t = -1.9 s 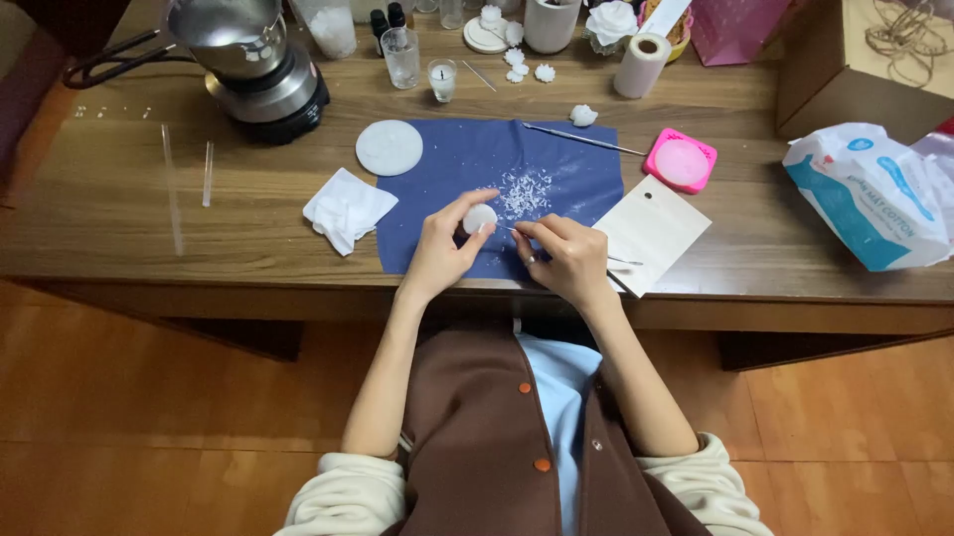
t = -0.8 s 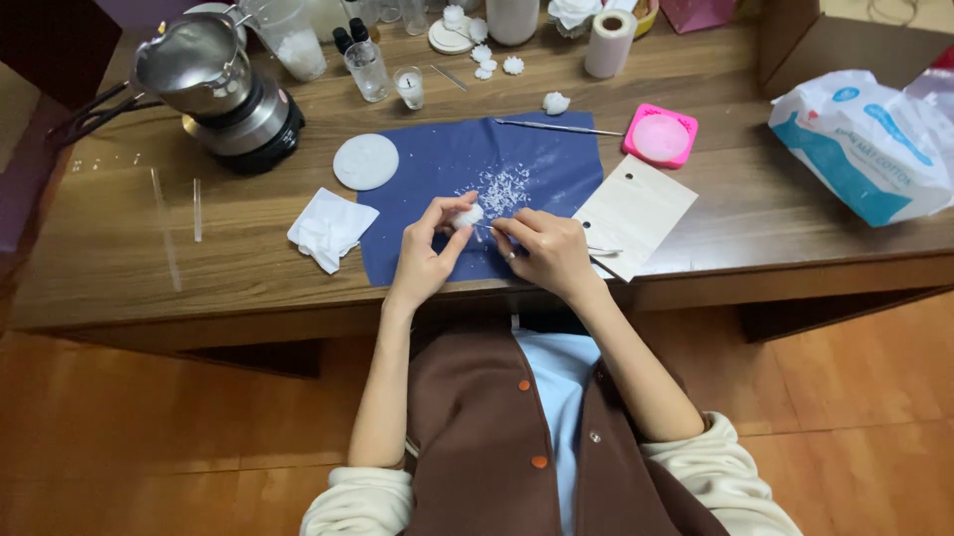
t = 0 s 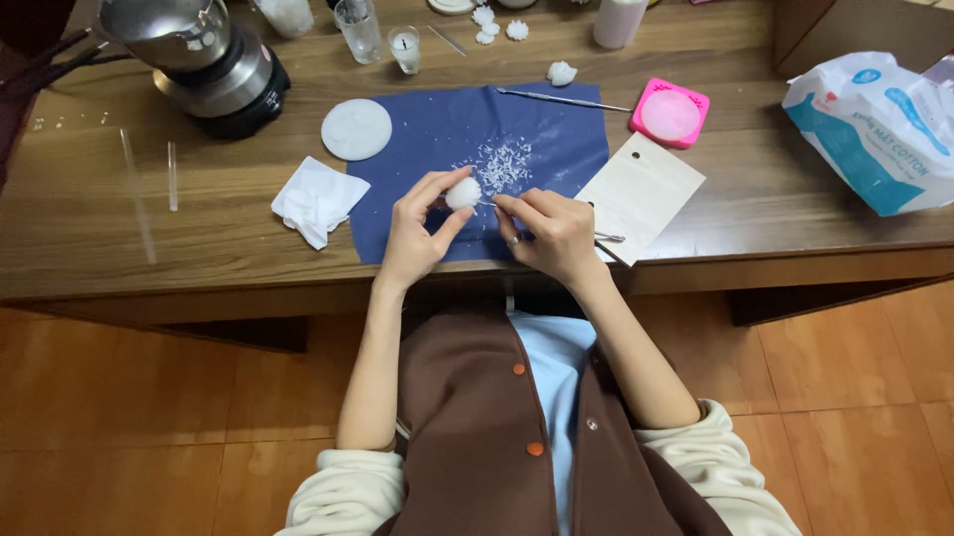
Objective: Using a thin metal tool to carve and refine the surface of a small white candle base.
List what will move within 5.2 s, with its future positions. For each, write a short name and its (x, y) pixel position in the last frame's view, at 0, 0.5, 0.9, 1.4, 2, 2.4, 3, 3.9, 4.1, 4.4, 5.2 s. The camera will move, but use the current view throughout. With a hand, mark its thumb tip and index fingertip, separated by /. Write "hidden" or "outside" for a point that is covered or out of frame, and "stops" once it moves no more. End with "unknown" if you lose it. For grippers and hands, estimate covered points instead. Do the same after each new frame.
left hand: (471, 207)/(471, 167) (471, 209)/(476, 169) (474, 214)/(478, 172) (473, 216)/(468, 166) (480, 216)/(475, 172) (486, 220)/(480, 180) (467, 208)/(470, 177) stops

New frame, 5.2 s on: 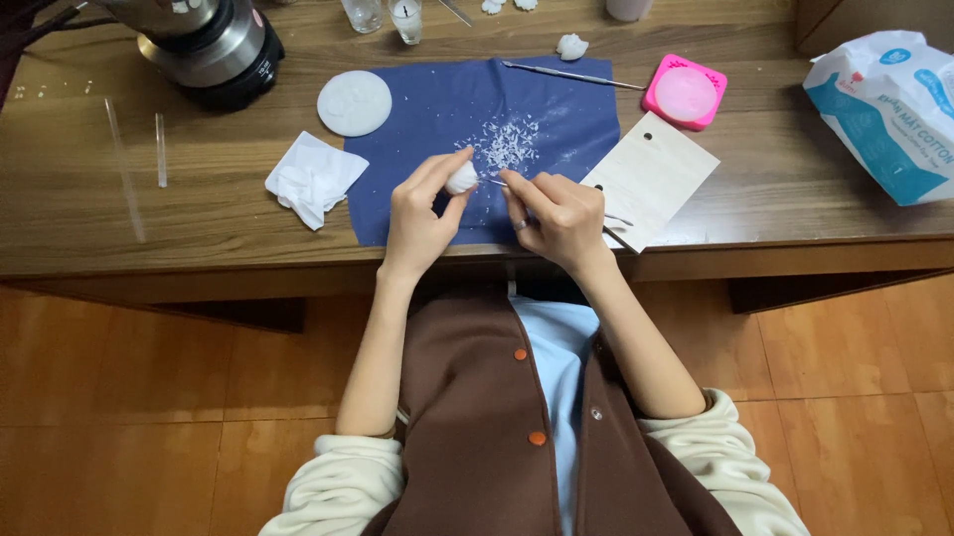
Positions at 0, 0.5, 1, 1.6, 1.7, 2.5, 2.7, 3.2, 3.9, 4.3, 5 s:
left hand: (469, 185)/(473, 146) (469, 185)/(480, 158) (475, 192)/(477, 174) (496, 206)/(480, 180) (496, 205)/(480, 179) (494, 198)/(484, 173) (492, 196)/(485, 173) (493, 197)/(488, 174) (492, 198)/(489, 171) stops

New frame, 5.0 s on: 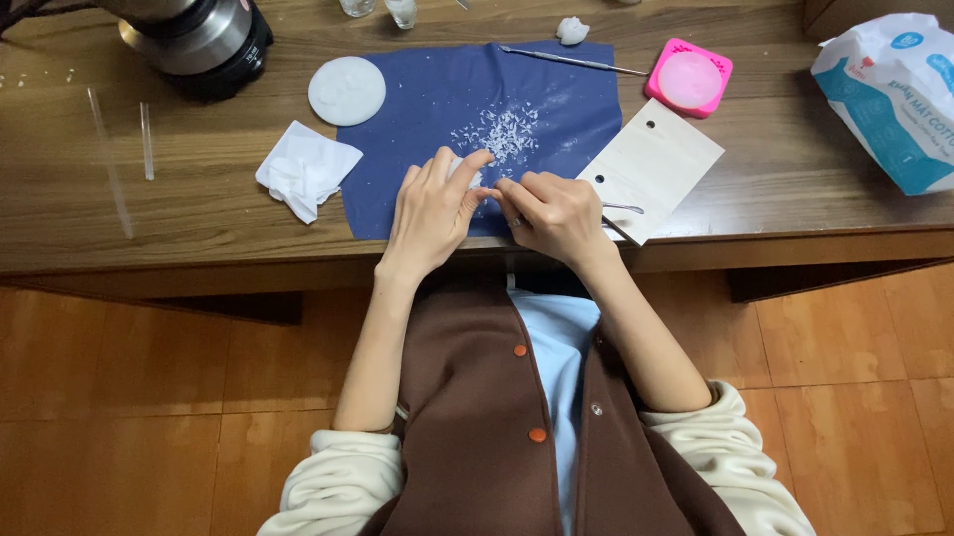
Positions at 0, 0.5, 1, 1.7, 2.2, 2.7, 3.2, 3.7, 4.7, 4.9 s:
small white flower-shaped candle: (467, 174) (467, 170) (461, 170) (439, 166) (434, 172) (444, 166) (446, 171) (449, 168) (462, 176) (461, 178)
left hand: (489, 191)/(492, 157) (487, 184)/(475, 142) (469, 174)/(480, 142) (444, 165)/(433, 143) (451, 178)/(448, 158) (462, 180)/(449, 167) (468, 182)/(458, 163) (465, 178)/(462, 143) (476, 190)/(467, 174) (434, 156)/(430, 141)
right hand: (507, 189)/(501, 188) (507, 182)/(507, 186) (509, 185)/(506, 186) (498, 183)/(518, 187) (497, 181)/(523, 186) (504, 171)/(504, 174) (520, 174)/(480, 156) (498, 176)/(500, 175) (503, 188)/(496, 184) (510, 175)/(504, 166)

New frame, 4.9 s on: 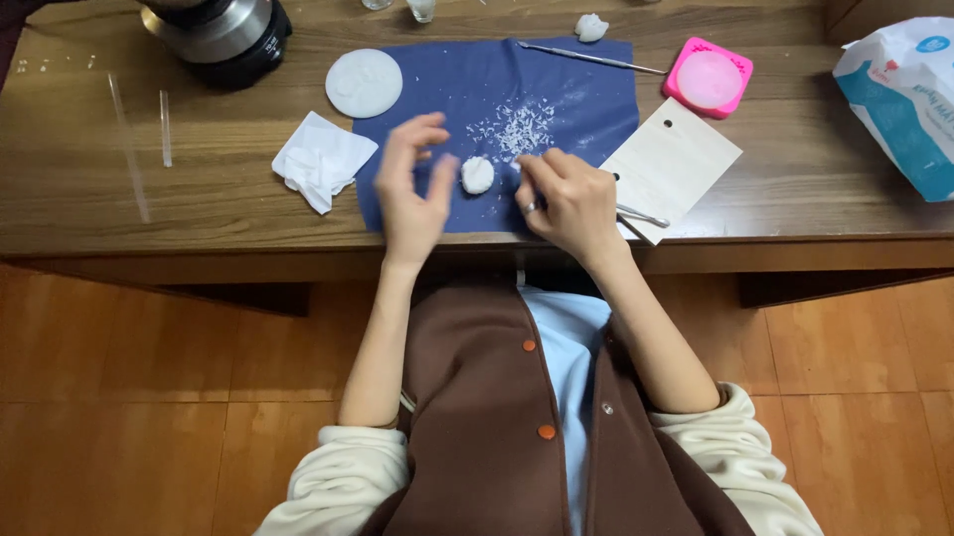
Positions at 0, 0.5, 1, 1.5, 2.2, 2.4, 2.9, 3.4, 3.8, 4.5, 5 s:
small white flower-shaped candle: (477, 176) (479, 175) (474, 168) (479, 171) (487, 180) (495, 180) (494, 186) (489, 175) (498, 183) (454, 156) (453, 161)
left hand: (451, 153)/(447, 137) (497, 193)/(476, 158) (497, 183)/(479, 140) (501, 189)/(485, 144) (515, 208)/(496, 152) (508, 203)/(503, 155) (510, 207)/(495, 168) (502, 193)/(495, 152) (500, 199)/(509, 169) (455, 160)/(454, 145) (458, 163)/(462, 137)
right hand: (526, 174)/(520, 164) (534, 155)/(531, 154) (534, 158)/(533, 159) (519, 184)/(520, 177) (512, 181)/(498, 167) (524, 176)/(511, 175) (521, 179)/(525, 194) (512, 185)/(506, 172) (507, 188)/(516, 168) (507, 178)/(526, 171) (519, 171)/(536, 174)

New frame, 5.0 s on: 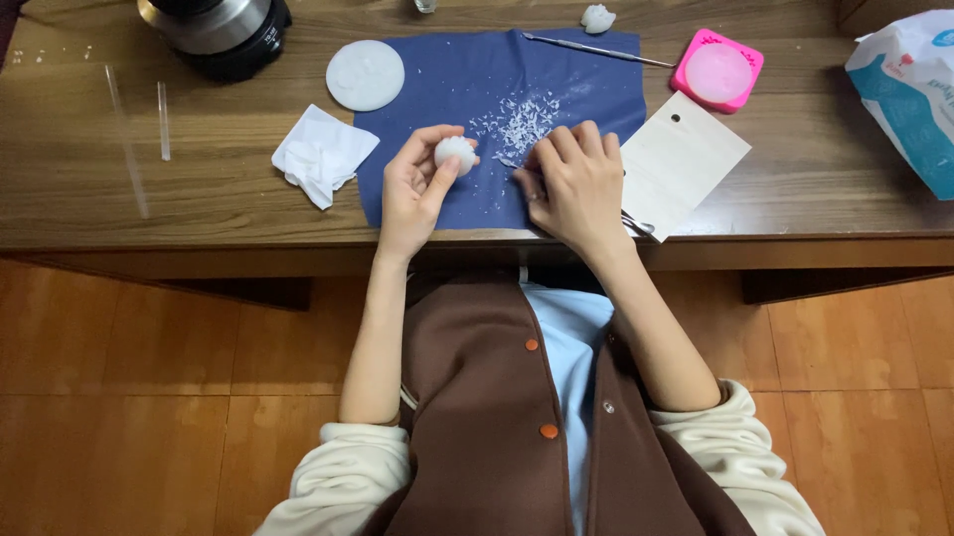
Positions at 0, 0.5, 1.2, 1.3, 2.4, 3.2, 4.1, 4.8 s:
left hand: (460, 157)/(464, 130) (470, 160)/(472, 134) (481, 165)/(484, 148) (479, 164)/(484, 147) (485, 172)/(488, 163) (485, 172)/(488, 160) (478, 170)/(475, 143) (468, 165)/(465, 142)
right hand: (522, 165)/(539, 168) (532, 150)/(553, 156) (531, 169)/(514, 165) (533, 170)/(513, 167) stops

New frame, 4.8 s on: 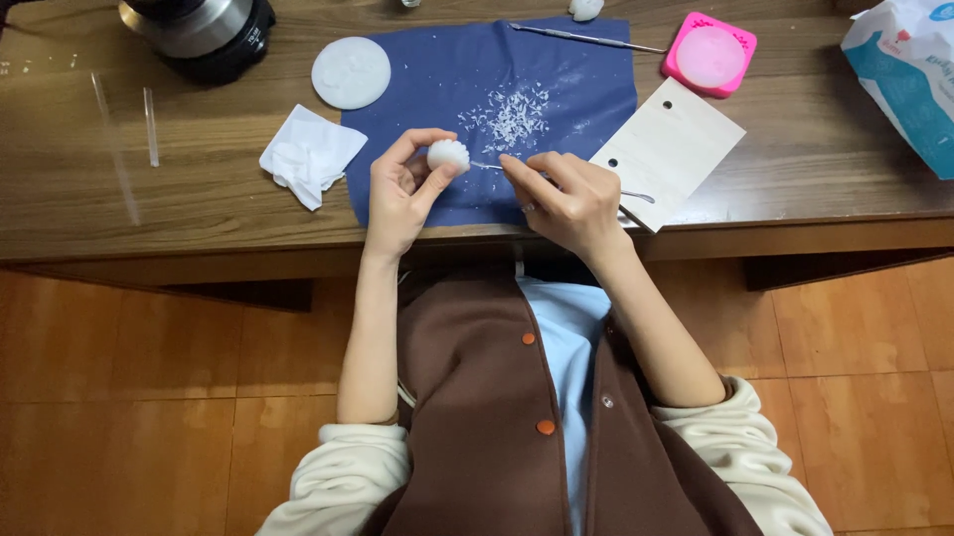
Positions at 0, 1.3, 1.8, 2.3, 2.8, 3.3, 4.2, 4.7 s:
left hand: (456, 161)/(452, 138) (469, 169)/(465, 143) (471, 172)/(466, 148) (467, 165)/(461, 138) (474, 173)/(461, 148) (463, 165)/(452, 140) stops

